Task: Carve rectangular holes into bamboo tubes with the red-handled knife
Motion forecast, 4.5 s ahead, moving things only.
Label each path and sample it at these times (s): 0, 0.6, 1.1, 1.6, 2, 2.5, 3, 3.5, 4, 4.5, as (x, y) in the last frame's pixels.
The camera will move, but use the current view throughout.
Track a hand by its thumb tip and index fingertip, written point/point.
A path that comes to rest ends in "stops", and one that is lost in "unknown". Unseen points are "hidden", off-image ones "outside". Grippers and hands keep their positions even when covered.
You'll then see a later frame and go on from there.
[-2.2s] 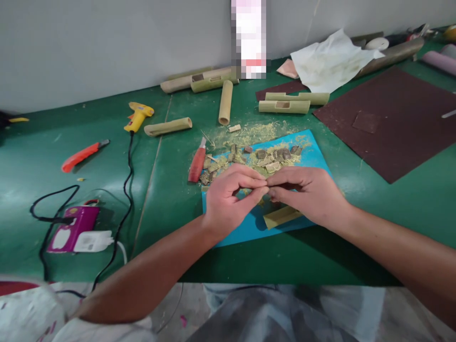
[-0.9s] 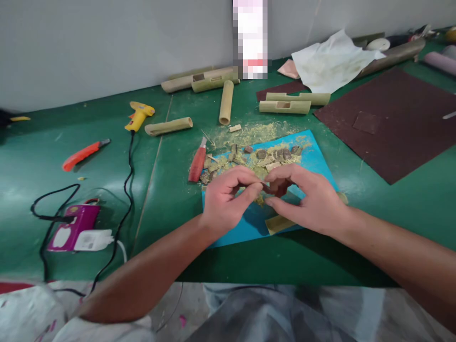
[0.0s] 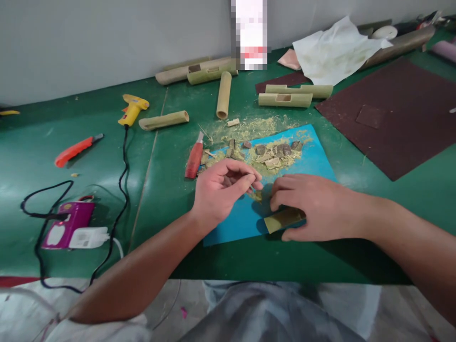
green bamboo tube: (294, 217) (287, 193) stops
small folded piece of brown sandpaper: (253, 188) (259, 186) (260, 197) (266, 203) (264, 202) (262, 199) (266, 204) stops
left hand: (255, 176)/(253, 179) (257, 185)/(263, 186) (259, 194)/(263, 198) (262, 204)/(270, 205) (264, 202)/(267, 202) (261, 199)/(265, 203) (262, 205)/(268, 208) stops
right hand: (278, 227)/(278, 214) (281, 196)/(273, 196) (284, 198)/(277, 200) (285, 201)/(279, 203) (277, 203)/(279, 202) stops

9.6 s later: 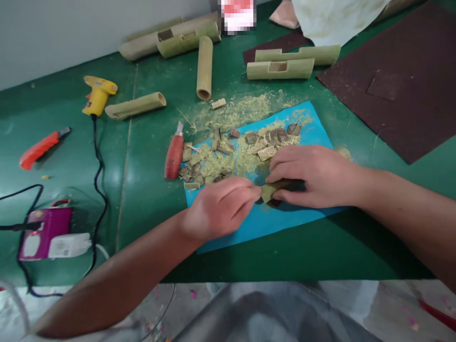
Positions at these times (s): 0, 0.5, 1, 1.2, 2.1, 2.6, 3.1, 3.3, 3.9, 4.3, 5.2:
small folded piece of brown sandpaper: (259, 197) (263, 198) (268, 202) (261, 196) (263, 198) (261, 195) (260, 194) (267, 201) (264, 199) (260, 195) (265, 200)

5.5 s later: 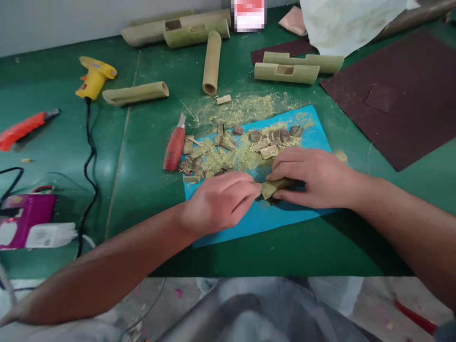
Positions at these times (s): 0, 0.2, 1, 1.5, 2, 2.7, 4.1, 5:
small folded piece of brown sandpaper: (260, 192) (260, 192) (264, 199) (262, 196) (262, 203) (260, 203) stops
left hand: (259, 196)/(262, 198) (260, 197)/(263, 198) (257, 198)/(263, 199) (257, 193)/(263, 194) (260, 206)/(262, 205) (255, 204)/(262, 202) (263, 195)/(260, 204) (262, 198)/(251, 210)

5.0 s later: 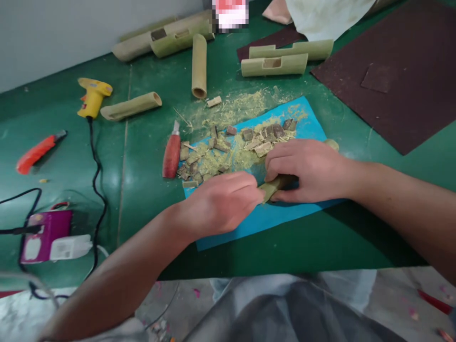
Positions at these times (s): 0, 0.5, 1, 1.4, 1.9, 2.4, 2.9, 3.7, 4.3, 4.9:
left hand: (260, 196)/(252, 209) (262, 197)/(253, 210) (261, 197)/(253, 210) (262, 194)/(260, 202) (262, 194)/(262, 199) (256, 202)/(266, 198) (259, 203)/(271, 199) stops

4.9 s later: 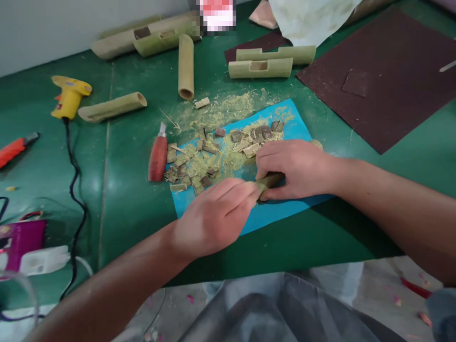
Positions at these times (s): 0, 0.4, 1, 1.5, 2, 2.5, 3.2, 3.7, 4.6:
small folded piece of brown sandpaper: hidden hidden hidden (244, 194) (254, 185) (248, 194) (254, 188) (256, 189) (245, 193)
left hand: (253, 201)/(263, 198) (256, 201)/(262, 198) (254, 197)/(259, 199) (246, 189)/(253, 194) (247, 189)/(252, 196) (249, 191)/(257, 196) (251, 193)/(257, 197) (249, 194)/(257, 199) (245, 194)/(253, 197)

